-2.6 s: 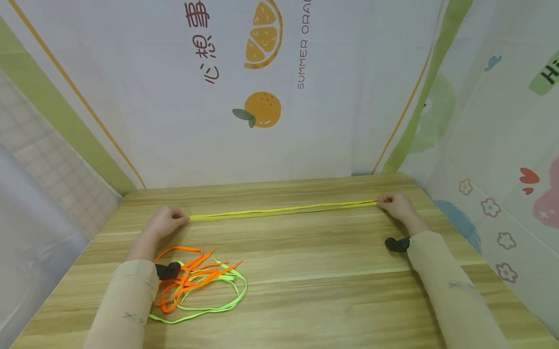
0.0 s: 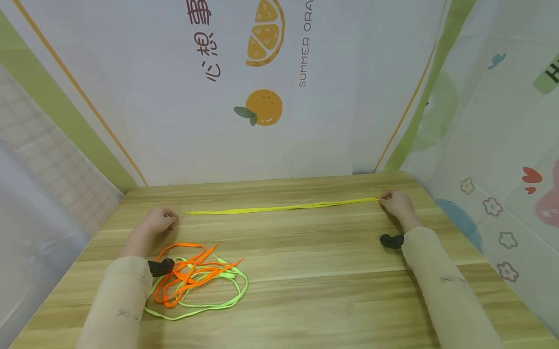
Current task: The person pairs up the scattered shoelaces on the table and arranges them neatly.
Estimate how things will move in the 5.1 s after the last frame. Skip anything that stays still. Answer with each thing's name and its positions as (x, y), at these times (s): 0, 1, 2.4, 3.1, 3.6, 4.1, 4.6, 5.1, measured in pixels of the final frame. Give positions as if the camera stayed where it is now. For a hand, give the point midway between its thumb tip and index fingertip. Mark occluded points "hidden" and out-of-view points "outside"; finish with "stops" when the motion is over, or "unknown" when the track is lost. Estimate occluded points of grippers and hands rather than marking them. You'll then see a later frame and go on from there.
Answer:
orange shoelace: (185, 265) (185, 265) (185, 265) (185, 265) (185, 265) (185, 265) (203, 277) (205, 275)
left hand: (172, 222) (181, 225) (195, 255) (196, 270) (201, 276) (199, 286) (194, 289) (192, 288)
right hand: (378, 200) (370, 194) (305, 217) (271, 242) (251, 254) (234, 266) (224, 272) (223, 275)

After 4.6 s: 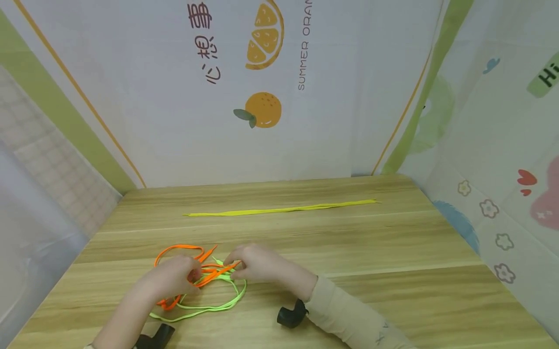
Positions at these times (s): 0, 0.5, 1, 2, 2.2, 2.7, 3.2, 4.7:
orange shoelace: (204, 274) (205, 273) (204, 272) (203, 269) (203, 268) (199, 266) (199, 263) (204, 256)
left hand: (193, 290) (191, 289) (193, 287) (197, 282) (195, 281) (193, 277) (192, 273) (188, 266)
right hand: (223, 273) (222, 276) (222, 276) (227, 274) (228, 272) (234, 264) (239, 260) (278, 250)

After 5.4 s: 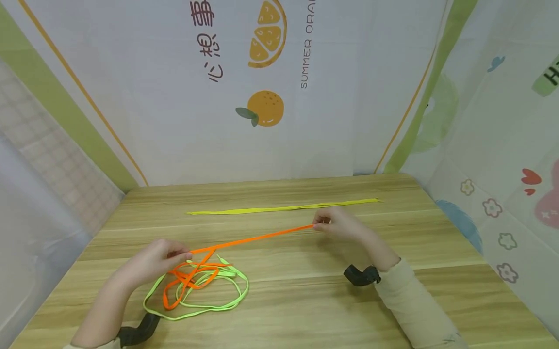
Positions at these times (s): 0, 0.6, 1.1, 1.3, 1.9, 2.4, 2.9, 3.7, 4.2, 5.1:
orange shoelace: (231, 243) (239, 239) (250, 237) (253, 236) (262, 231) (271, 228) (277, 225) (282, 223) stops
left hand: (182, 264) (182, 259) (179, 256) (179, 252) (175, 247) (173, 243) (169, 240) (171, 233) (174, 233) (177, 230)
right hand: (309, 229) (324, 223) (338, 225) (342, 226) (357, 222) (370, 219) (376, 216) (381, 216) (381, 214) (383, 212)

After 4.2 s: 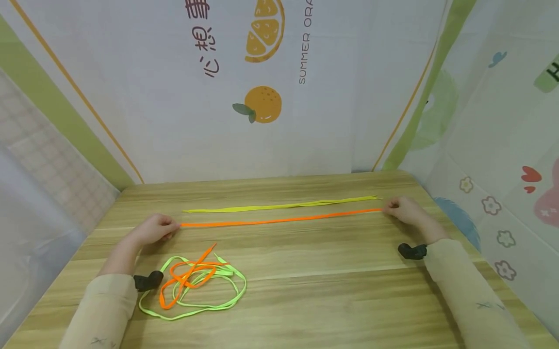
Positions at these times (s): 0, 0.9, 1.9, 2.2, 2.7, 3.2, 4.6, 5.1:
left hand: (170, 231) (173, 229) (173, 227) (172, 228) (169, 230) (167, 233) (179, 238) (181, 248)
right hand: (380, 212) (382, 209) (382, 208) (383, 207) (384, 206) (380, 205) (332, 209) (305, 218)

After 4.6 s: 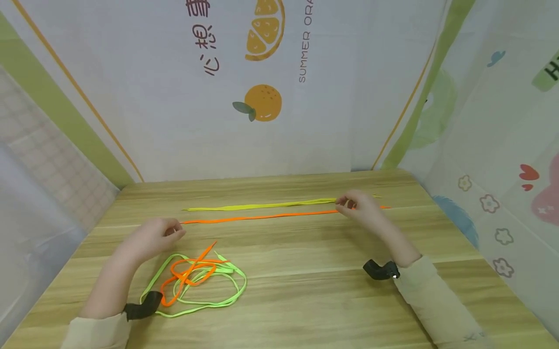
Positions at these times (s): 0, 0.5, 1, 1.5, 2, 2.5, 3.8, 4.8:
left hand: (179, 236) (181, 245) (189, 256) (189, 270) (190, 275) (187, 279) (182, 285) (181, 287)
right hand: (332, 207) (305, 216) (270, 235) (241, 255) (225, 265) (217, 271) (210, 274) (208, 277)

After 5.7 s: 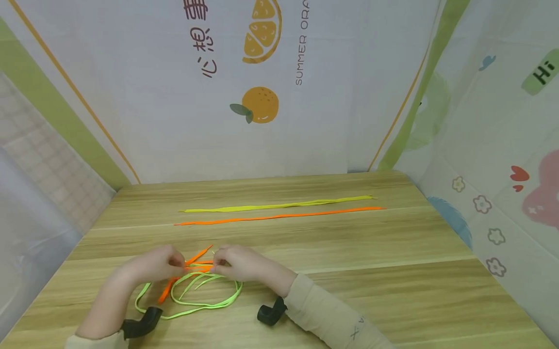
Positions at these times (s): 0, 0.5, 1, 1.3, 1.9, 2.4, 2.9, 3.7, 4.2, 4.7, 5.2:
orange shoelace: (194, 268) (195, 266) (195, 261) (196, 255) (199, 249) (206, 244) (220, 238) (241, 232) (249, 230) (257, 229) (262, 229)
left hand: (175, 276) (171, 271) (169, 266) (166, 261) (165, 254) (161, 252) (157, 249) (155, 247) (152, 246) (148, 245) (147, 241)
right hand: (208, 273) (211, 269) (215, 262) (217, 256) (230, 251) (243, 249) (260, 241) (298, 230) (320, 222) (344, 221) (362, 220)

